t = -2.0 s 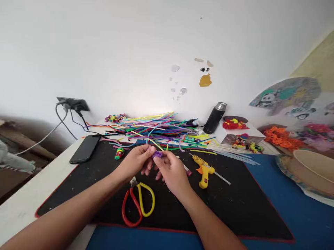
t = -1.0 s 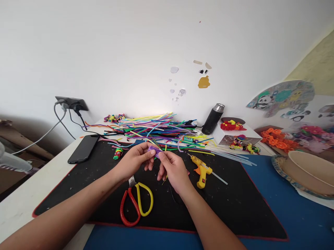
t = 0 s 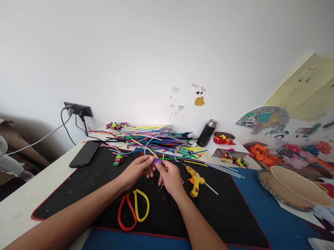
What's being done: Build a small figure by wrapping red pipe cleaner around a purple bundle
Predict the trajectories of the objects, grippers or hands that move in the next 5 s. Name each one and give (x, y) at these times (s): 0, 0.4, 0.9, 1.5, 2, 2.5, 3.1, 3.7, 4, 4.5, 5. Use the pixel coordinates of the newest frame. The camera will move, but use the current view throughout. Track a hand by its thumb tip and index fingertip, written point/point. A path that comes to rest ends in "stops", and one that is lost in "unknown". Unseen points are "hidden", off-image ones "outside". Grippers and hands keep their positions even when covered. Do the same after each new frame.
purple and blue pipe cleaner bundle: (157, 161) (152, 164) (151, 166) (152, 166) (152, 166) (153, 167) (152, 165) stops
left hand: (156, 157)/(157, 162) (151, 160)/(152, 166) (150, 161)/(149, 171) (152, 161)/(151, 171) (151, 162)/(152, 167) (152, 165)/(154, 168) (152, 166)/(154, 166) (151, 165)/(153, 165) (152, 167)/(153, 168) (151, 165)/(152, 164) (151, 166)/(151, 164)
right hand: (156, 162)/(155, 168) (152, 165)/(152, 171) (152, 166)/(153, 176) (153, 165)/(153, 165) stops

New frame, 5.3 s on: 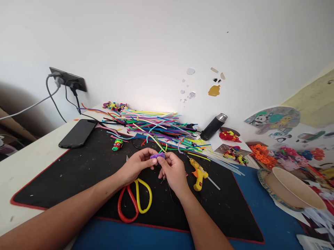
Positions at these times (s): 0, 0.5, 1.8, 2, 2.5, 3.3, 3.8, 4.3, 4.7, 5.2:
left hand: (160, 160)/(158, 157) (157, 152)/(157, 156) (159, 160)/(156, 156) (158, 158)/(153, 153) (161, 161)/(154, 157) (160, 158)/(157, 157) (159, 155)/(158, 154) (158, 154)/(159, 153) (159, 155)/(161, 155) (157, 151)/(156, 146)
right hand: (158, 156)/(159, 160) (161, 154)/(159, 157) (162, 153)/(156, 155) (160, 153)/(157, 155) (159, 156)/(157, 158) (158, 156)/(157, 158) (155, 160)/(153, 157) (155, 160)/(152, 156) (154, 162)/(152, 157) (155, 161)/(154, 161)

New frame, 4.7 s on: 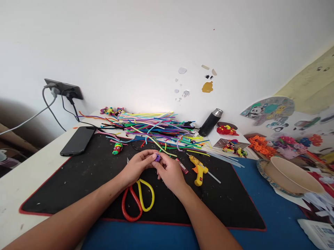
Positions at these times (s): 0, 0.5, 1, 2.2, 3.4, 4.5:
purple and blue pipe cleaner bundle: (158, 158) (158, 157) (154, 160) (152, 163) (155, 160) (156, 159)
small green and red pipe cleaner figure: (117, 148) (117, 148) (117, 148) (115, 148) (158, 153) (157, 150)
left hand: (158, 155)/(160, 154) (155, 151)/(155, 146) (119, 141)/(120, 138) (121, 147)/(120, 143) (158, 153)/(162, 150) (159, 152)/(161, 148)
right hand: (154, 162)/(152, 157) (154, 160)/(154, 161) (151, 164)/(152, 166) (148, 168)/(151, 170) (151, 165)/(157, 169) (152, 163)/(156, 167)

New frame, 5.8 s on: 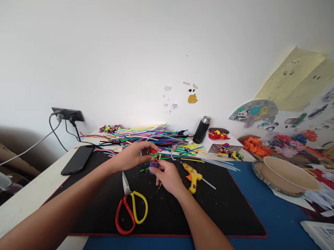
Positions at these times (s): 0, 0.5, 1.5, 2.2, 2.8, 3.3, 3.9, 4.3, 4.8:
purple and blue pipe cleaner bundle: (153, 165) (153, 166) (153, 164) (150, 169) (151, 166) (156, 158) (154, 158) (156, 158) (158, 159)
small green and red pipe cleaner figure: (154, 157) (154, 158) (144, 151) (109, 164) stops
left hand: (155, 157)/(158, 153) (154, 158)/(157, 153) (145, 152)/(145, 146) (115, 162)/(114, 160) (148, 160)/(152, 164) (157, 162)/(157, 158) (156, 160)/(156, 155) stops
right hand: (150, 169)/(153, 172) (149, 169)/(154, 173) (150, 168)/(150, 169) (147, 172)/(148, 175) (149, 165)/(149, 168) (157, 157)/(155, 162) (157, 157)/(155, 158) (161, 153)/(159, 163) (161, 154)/(162, 165)

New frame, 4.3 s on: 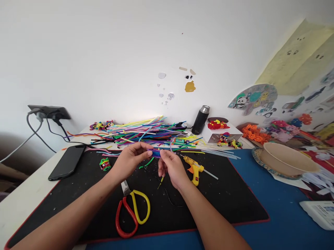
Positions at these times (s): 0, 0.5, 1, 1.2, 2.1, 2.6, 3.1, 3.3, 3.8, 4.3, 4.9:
purple and blue pipe cleaner bundle: (156, 153) (157, 155) (156, 152) (156, 153) (151, 156) (153, 156) (151, 160) (149, 162) (152, 161) (151, 161) (151, 159)
right hand: (161, 149)/(158, 159) (161, 149)/(162, 160) (161, 149)/(162, 162) (162, 149)/(161, 160) (148, 163)/(152, 149) (148, 164)/(151, 149) (147, 167)/(150, 151) (145, 169)/(148, 153) (146, 169)/(148, 152) (146, 170)/(147, 151) (149, 166)/(151, 151)

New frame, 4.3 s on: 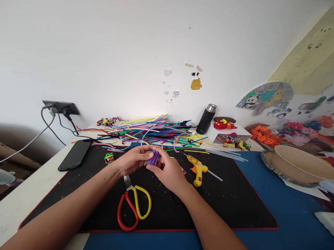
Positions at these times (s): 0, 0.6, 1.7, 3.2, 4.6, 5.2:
right hand: (148, 166)/(150, 148) (151, 162)/(154, 148) (148, 165)/(153, 146) (148, 164)/(152, 148) (149, 163)/(153, 144) (157, 156)/(154, 149)

